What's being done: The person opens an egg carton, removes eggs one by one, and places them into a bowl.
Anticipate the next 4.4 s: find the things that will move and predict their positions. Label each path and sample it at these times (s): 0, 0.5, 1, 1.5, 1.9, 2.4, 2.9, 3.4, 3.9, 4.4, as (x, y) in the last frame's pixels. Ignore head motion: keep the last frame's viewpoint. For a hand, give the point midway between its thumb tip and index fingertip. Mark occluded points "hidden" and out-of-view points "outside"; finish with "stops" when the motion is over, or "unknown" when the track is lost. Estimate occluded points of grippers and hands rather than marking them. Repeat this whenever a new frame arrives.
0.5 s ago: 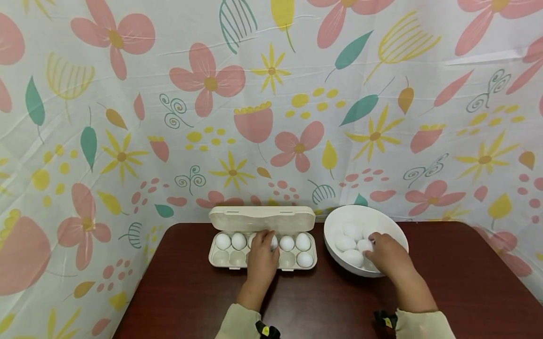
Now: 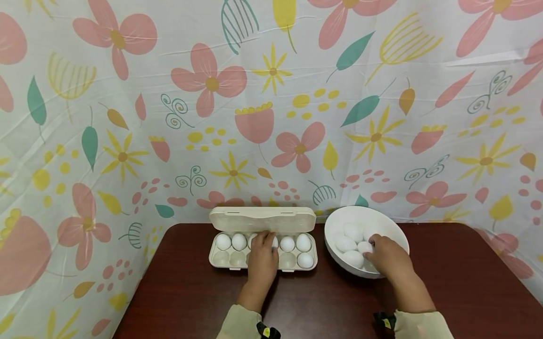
white egg: (273, 243) (274, 242) (273, 243) (274, 243) (273, 243) (273, 242) (276, 239) (284, 239) (296, 242) (304, 247)
left hand: (284, 240) (284, 242) (285, 242) (284, 242) (284, 242) (285, 242) (287, 237) (294, 235) (307, 240) (316, 245)
right hand: (377, 249) (376, 250) (376, 250) (377, 249) (378, 243) (378, 235) (372, 228) (349, 232) (331, 242) (319, 252)

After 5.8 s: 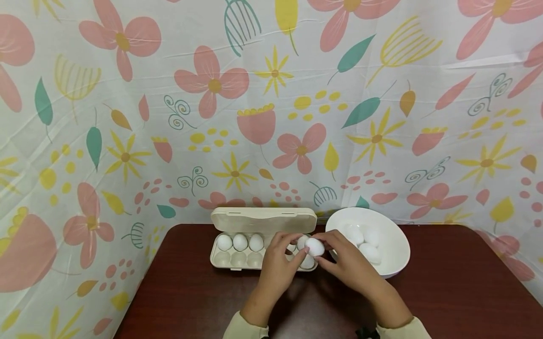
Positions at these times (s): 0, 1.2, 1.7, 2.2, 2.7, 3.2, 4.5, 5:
white egg: (314, 247) (346, 241) (363, 245) (372, 251) (375, 257) (374, 261) (366, 262) (364, 262)
left hand: (315, 242) (282, 237) (277, 239) (272, 240) (268, 240) stops
right hand: (322, 249) (355, 241) (370, 246) (382, 251) (383, 256) (381, 259) stops

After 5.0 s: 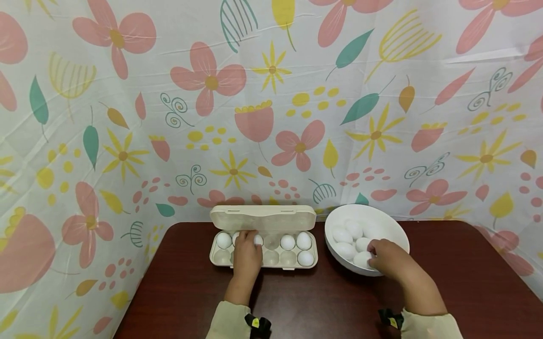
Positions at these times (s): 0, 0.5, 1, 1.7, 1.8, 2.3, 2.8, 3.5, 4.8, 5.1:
white egg: (257, 240) (258, 238) (263, 236) (284, 240) (288, 241) (302, 248) (308, 252) (312, 252) (375, 237) (380, 237)
left hand: (267, 239) (269, 236) (274, 233) (295, 238) (299, 240) (314, 247) (320, 251) (323, 250) (300, 239) (299, 238)
right hand: (377, 257) (377, 248) (370, 235) (344, 237) (341, 239) (326, 250) (319, 255) (320, 254) (383, 239) (393, 240)

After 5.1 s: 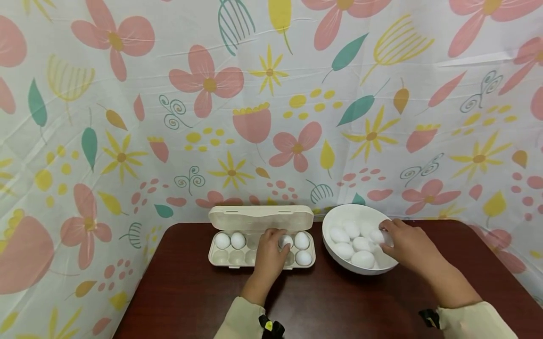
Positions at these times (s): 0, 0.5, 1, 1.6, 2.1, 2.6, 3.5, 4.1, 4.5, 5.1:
white egg: (287, 242) (287, 242) (288, 242) (287, 242) (287, 242) (287, 242) (287, 240) (297, 239) (311, 247) (318, 253)
left hand: (297, 238) (298, 240) (297, 240) (297, 240) (297, 241) (297, 241) (297, 238) (308, 236) (321, 244) (328, 251)
right hand: (389, 240) (390, 242) (391, 247) (388, 248) (386, 247) (384, 245) (375, 233) (353, 240) (338, 249) (329, 256)

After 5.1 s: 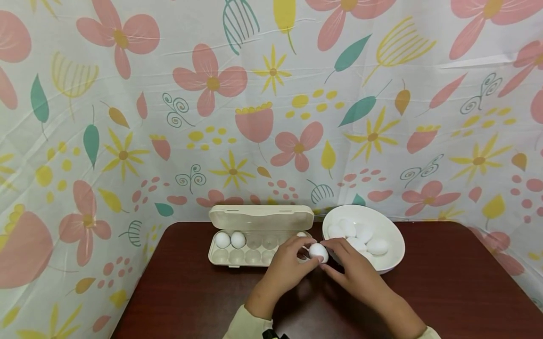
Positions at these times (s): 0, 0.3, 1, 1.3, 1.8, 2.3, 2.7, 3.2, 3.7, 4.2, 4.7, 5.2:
white egg: (318, 252) (319, 253) (333, 252) (352, 244) (368, 241) (383, 245) (383, 249) (379, 254) (376, 256) (372, 254) stops
left hand: (328, 251) (330, 251) (327, 252) (321, 250) (318, 252) stops
right hand: (329, 256) (328, 256) (341, 253) (359, 246) (377, 244) (387, 249) (388, 252) (387, 255) stops

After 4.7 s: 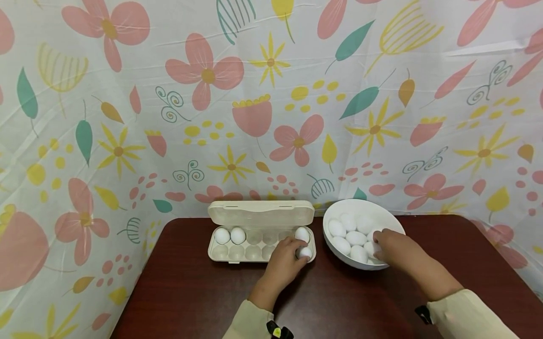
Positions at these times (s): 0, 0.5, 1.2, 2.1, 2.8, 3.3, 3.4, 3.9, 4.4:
white egg: (305, 253) (305, 252) (303, 245) (304, 241) (307, 242) (313, 240) (317, 238) (345, 228) (365, 225)
left hand: (317, 252) (317, 251) (314, 243) (313, 236) (311, 235) (308, 235) (308, 237) (305, 235) (304, 234)
right hand: (385, 250) (385, 249) (368, 234) (320, 242) (312, 243) (319, 241) (324, 239) (353, 229) (373, 226)

